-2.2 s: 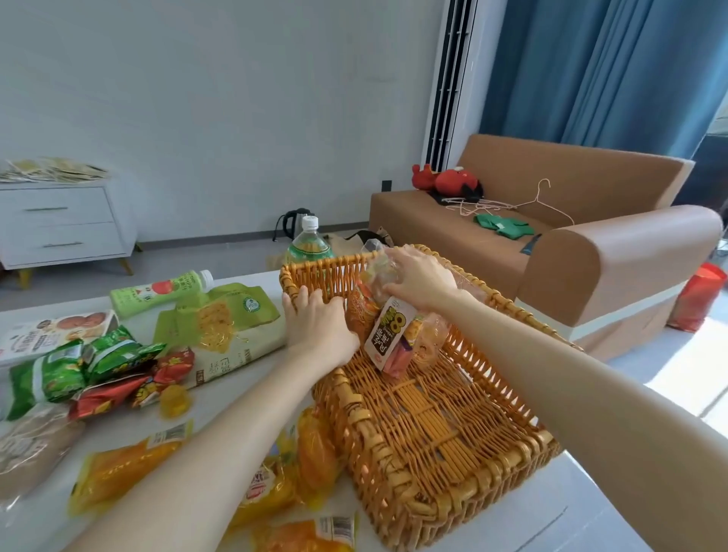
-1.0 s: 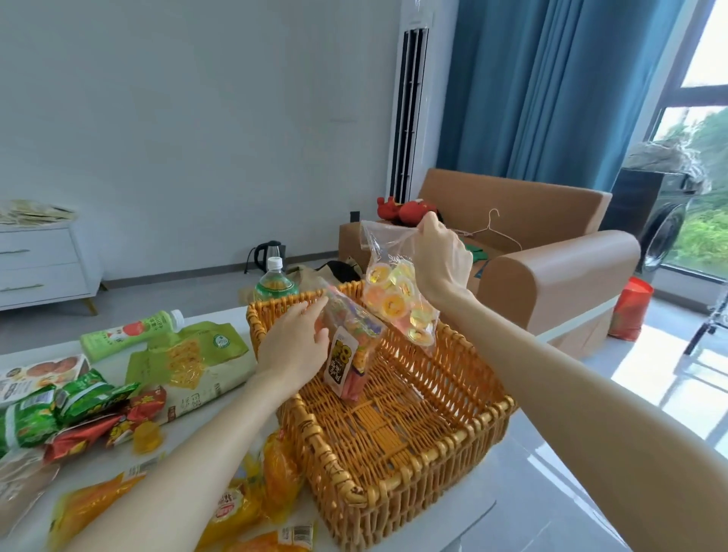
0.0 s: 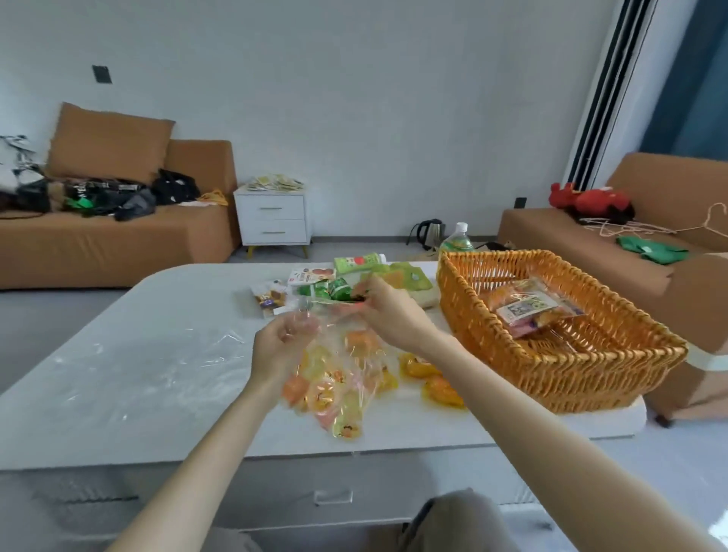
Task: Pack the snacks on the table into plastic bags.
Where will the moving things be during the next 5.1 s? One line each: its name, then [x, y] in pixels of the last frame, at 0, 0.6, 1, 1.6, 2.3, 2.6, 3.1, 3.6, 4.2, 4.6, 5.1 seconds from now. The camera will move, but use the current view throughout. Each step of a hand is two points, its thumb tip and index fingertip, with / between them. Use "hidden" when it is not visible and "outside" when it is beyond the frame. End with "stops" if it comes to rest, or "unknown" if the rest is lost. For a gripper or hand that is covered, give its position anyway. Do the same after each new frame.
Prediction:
clear bag of jelly cups: [328, 376] [300, 374] [310, 371] [301, 371] [319, 366] [329, 364] [334, 363] [331, 361] [327, 364] [327, 363] [319, 352]
small yellow jelly cup: [373, 319] [373, 319] [373, 319] [373, 319] [373, 319] [373, 319] [373, 295] [373, 265] [343, 338] [343, 339] hidden
left hand: [319, 321]/[312, 329] [284, 309]/[287, 326] [293, 315]/[295, 330] [276, 308]/[279, 328] [318, 316]/[317, 310] [318, 318]/[318, 300] [326, 315]/[329, 295] [326, 304]/[330, 289] [333, 300]/[335, 293] [329, 295]/[335, 286] [307, 301]/[301, 290]
right hand: [363, 306]/[355, 296] [319, 317]/[320, 317] [342, 304]/[336, 304] [345, 288]/[339, 291] [350, 276]/[344, 281] [397, 297]/[389, 292] [375, 316]/[376, 309] [371, 262]/[374, 254] [351, 300]/[349, 309] [351, 331]/[358, 329] [340, 314]/[348, 315]

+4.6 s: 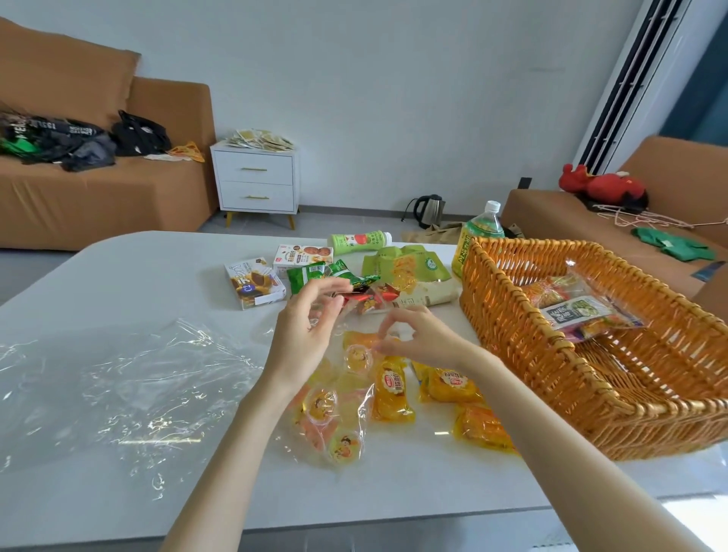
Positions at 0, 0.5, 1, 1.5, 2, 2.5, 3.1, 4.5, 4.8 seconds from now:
clear bag of jelly cups: [334, 393] [324, 377] [321, 389] [330, 401] [328, 410] [292, 425] [282, 435] [278, 396] [279, 392]
left hand: [342, 296]/[350, 283] [308, 302]/[299, 282] [308, 321]/[304, 301] [333, 323]/[329, 308] [300, 327]/[319, 329] [233, 352]/[257, 351] [244, 364]/[235, 315] [221, 325]/[233, 327] [198, 327]/[210, 328]
right hand: [367, 344]/[376, 341] [359, 328]/[370, 327] [370, 342]/[391, 339] [378, 350]/[397, 339] [384, 339]/[395, 318] [353, 343]/[357, 332] [346, 351]/[336, 335] [342, 327]/[346, 327] [353, 326]/[344, 329]

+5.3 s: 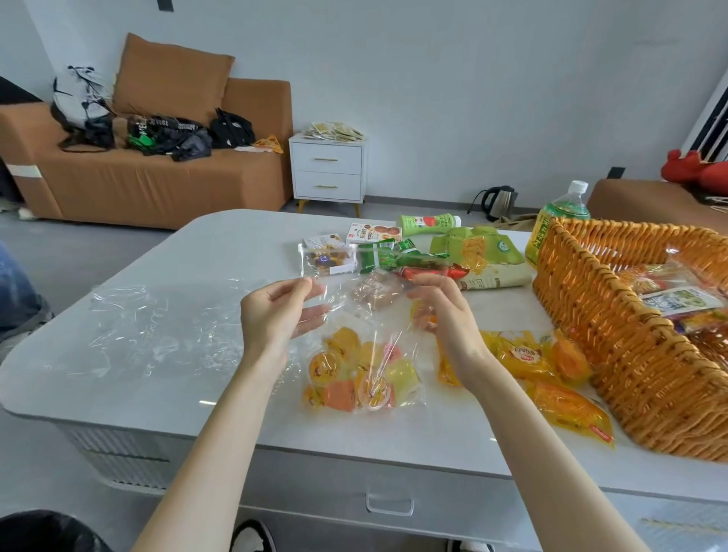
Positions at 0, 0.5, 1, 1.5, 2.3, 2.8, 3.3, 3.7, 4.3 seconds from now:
clear bag of jelly cups: [359, 351] [364, 352] [363, 359] [365, 360] [369, 368] [370, 371] [368, 372] [370, 377] [368, 367]
left hand: [308, 282]/[314, 282] [296, 281]/[310, 277] [286, 293]/[313, 301] [312, 317]/[288, 311] [360, 317]/[337, 294] [320, 308]/[342, 302] [360, 325]/[351, 311] [327, 327]/[352, 311] [322, 305]/[331, 305]
right hand: [420, 290]/[409, 282] [443, 295]/[425, 287] [453, 318]/[431, 328] [429, 308]/[432, 291] [393, 318]/[432, 289] [438, 325]/[420, 300] [378, 326]/[401, 327] [438, 344]/[420, 323] [384, 301]/[386, 311]

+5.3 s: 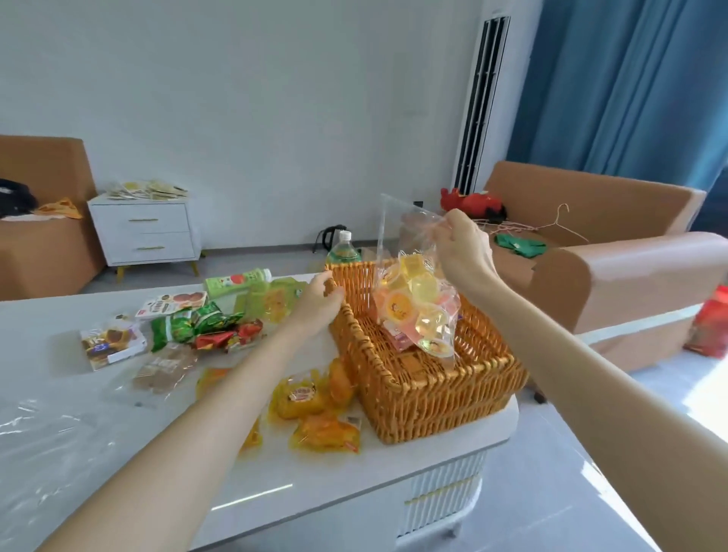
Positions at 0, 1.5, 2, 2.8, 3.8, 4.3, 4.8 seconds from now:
clear bag of jelly cups: [414, 290] [364, 297] [361, 292] [355, 283] stops
clear bag of assorted snack packets: [398, 333] [408, 320] [404, 316] [387, 312] [382, 289] stops
left hand: [343, 284]/[333, 269] [368, 307]/[371, 279] [366, 308]/[370, 278] [360, 303]/[350, 272] [217, 334]/[220, 300] [41, 524]/[32, 478] [27, 515]/[44, 507]
right hand: [444, 226]/[439, 237] [427, 301]/[443, 310] [422, 299]/[435, 302] [375, 283]/[372, 271] [310, 295]/[297, 283] [159, 447]/[144, 437] [114, 448]/[139, 429]

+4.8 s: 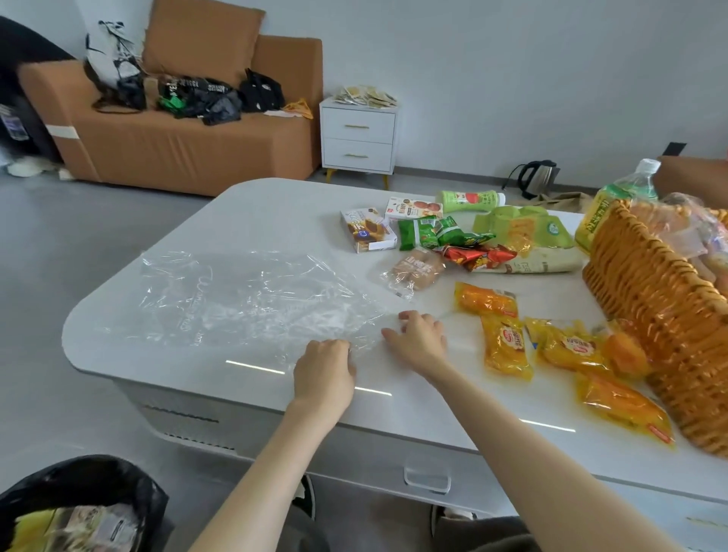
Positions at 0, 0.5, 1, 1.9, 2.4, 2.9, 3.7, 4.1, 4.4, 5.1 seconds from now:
clear plastic bag: [313, 305] [329, 284] [410, 296] [441, 296] [429, 349] [437, 340] [426, 347] [393, 335] [365, 343] [388, 342]
left hand: [341, 356]/[346, 354] [320, 327]/[295, 305] [366, 307]/[330, 288] [373, 307]/[393, 281] [377, 305]/[376, 315] [395, 283]/[421, 282] [417, 283]/[425, 278] [355, 276]/[356, 277] [316, 284]/[322, 281] [406, 321]/[414, 310]
right hand: [388, 327]/[400, 318] [411, 310]/[406, 307] [503, 291]/[490, 293] [553, 277]/[530, 326] [500, 323]/[488, 306] [467, 345]/[446, 302] [420, 366]/[434, 306] [465, 312]/[447, 304] [443, 330]/[426, 334] [489, 354]/[509, 331]

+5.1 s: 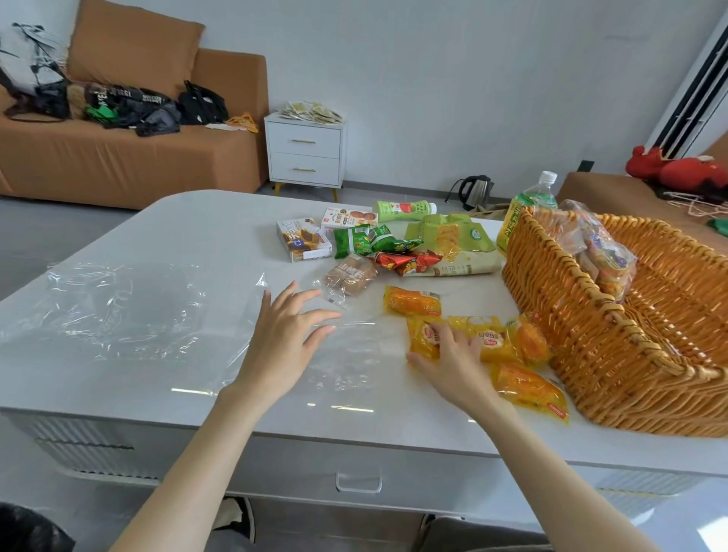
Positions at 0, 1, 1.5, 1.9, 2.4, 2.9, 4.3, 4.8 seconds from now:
clear plastic bag: [318, 347] [314, 349] [341, 350] [345, 339] [353, 327] [327, 324] [366, 333] [365, 320]
yellow snack pouch: [424, 338] [375, 352] [313, 364] [323, 361] [334, 356] [304, 354] [343, 369] [344, 352]
yellow snack pouch: [489, 340] [489, 340] [489, 340] [489, 340] [466, 334] [435, 349] [345, 333] [337, 322]
left hand: [328, 323]/[337, 312] [286, 295]/[273, 300] [319, 310]/[326, 318] [299, 285]/[314, 286] [300, 284]/[310, 285] [269, 279]/[280, 281] [340, 292]/[333, 297] [331, 276]/[322, 283]
right hand: [412, 351]/[432, 328] [391, 362]/[382, 341] [335, 386]/[333, 356] [357, 352]/[345, 338] [466, 350]/[463, 320] [434, 348]/[442, 332] [376, 332]/[362, 322] [381, 338]/[381, 329]

